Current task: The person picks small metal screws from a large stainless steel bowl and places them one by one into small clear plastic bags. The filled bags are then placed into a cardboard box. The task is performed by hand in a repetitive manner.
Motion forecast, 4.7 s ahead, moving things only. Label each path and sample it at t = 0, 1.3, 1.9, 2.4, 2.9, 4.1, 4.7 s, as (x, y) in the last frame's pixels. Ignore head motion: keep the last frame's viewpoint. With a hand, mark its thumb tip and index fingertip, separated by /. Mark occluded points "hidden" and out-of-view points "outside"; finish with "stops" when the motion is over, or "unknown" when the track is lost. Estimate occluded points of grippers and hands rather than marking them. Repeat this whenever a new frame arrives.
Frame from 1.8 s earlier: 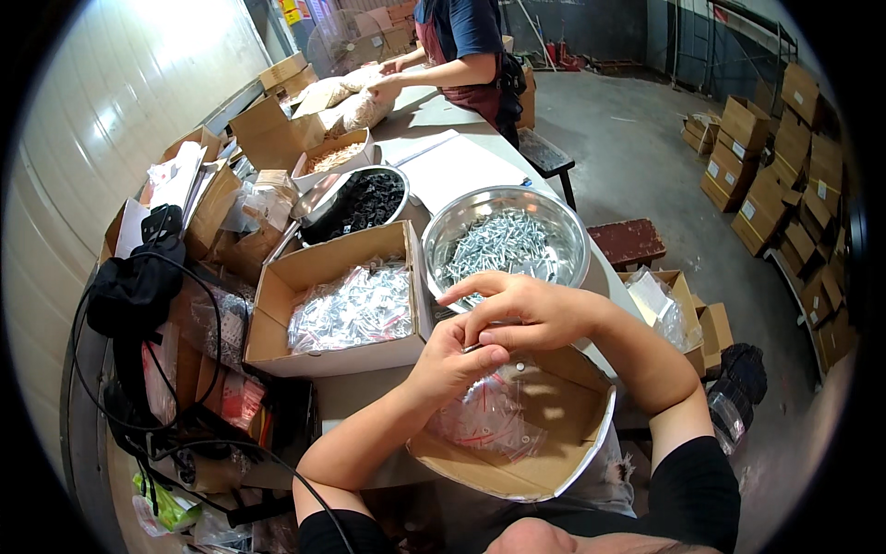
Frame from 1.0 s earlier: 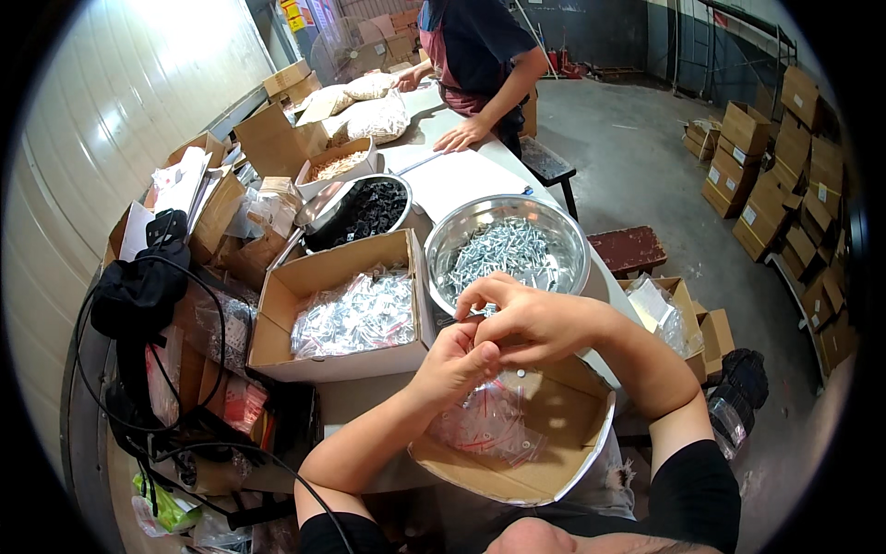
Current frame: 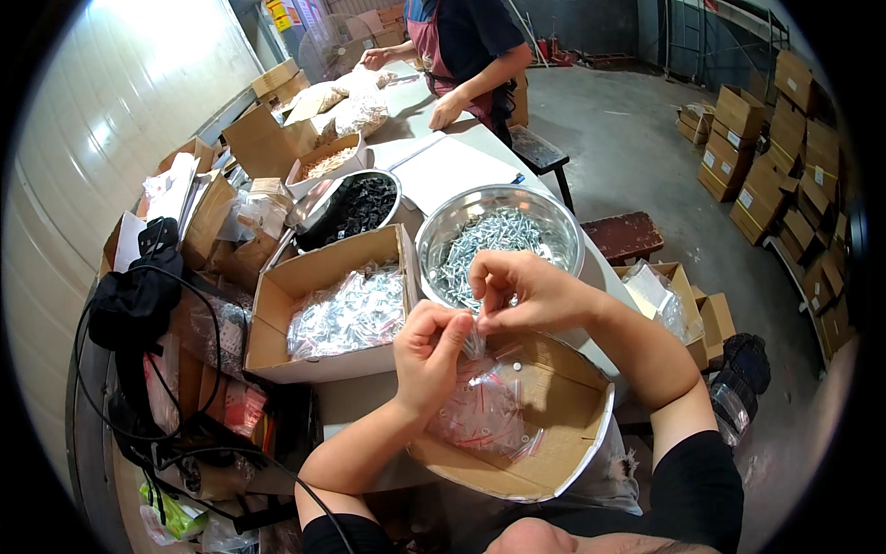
small clear zip bag: hidden hidden hidden (517, 367) (507, 353) (484, 358) (479, 353)
few small silver screws: hidden hidden hidden hidden (496, 289) (498, 255) (493, 276)
left hand: (464, 319)/(467, 324) (454, 326)/(452, 332) (500, 392)/(512, 372) (510, 377)/(514, 351) (488, 346)/(487, 341) (487, 335)/(480, 339) (499, 346)/(485, 350)
right hand: (483, 322)/(486, 294) (485, 332)/(485, 325) (494, 315)/(498, 306) (497, 324)/(495, 313) (500, 292)/(491, 290) (505, 244)/(487, 238) (497, 292)/(481, 281)

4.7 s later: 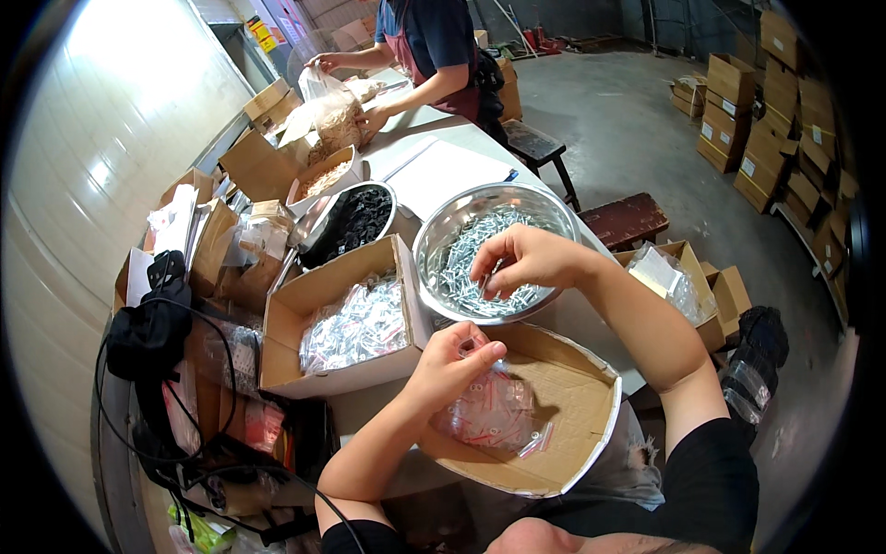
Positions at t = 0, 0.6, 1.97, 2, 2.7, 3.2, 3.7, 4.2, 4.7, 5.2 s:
small clear zip bag: (482, 355) (485, 355) (472, 352) (472, 352) (475, 324) (474, 341) (465, 335) hidden hidden hidden
small clear zip bag: hidden hidden hidden hidden hidden hidden hidden hidden (508, 381) (493, 364)
few small silver screws: (489, 277) (483, 328) (471, 359) (471, 359) (476, 329) (474, 345) (465, 339) hidden hidden hidden
left hand: (501, 346)/(488, 351) (506, 353)/(511, 338) (450, 325)/(497, 331) (447, 325)/(497, 332) (455, 314)/(458, 313) (458, 321)/(462, 326) (447, 317)/(450, 324) (490, 399)/(514, 375) (507, 382)/(509, 369) (495, 347)/(495, 344)
right hand: (494, 293)/(477, 283) (487, 339)/(477, 330) (480, 350)/(479, 340) (478, 350)/(479, 342) (473, 314)/(472, 302) (473, 327)/(476, 316) (471, 322)/(478, 317) (489, 309)/(496, 295) (501, 302)/(495, 305) (498, 305)/(494, 297)

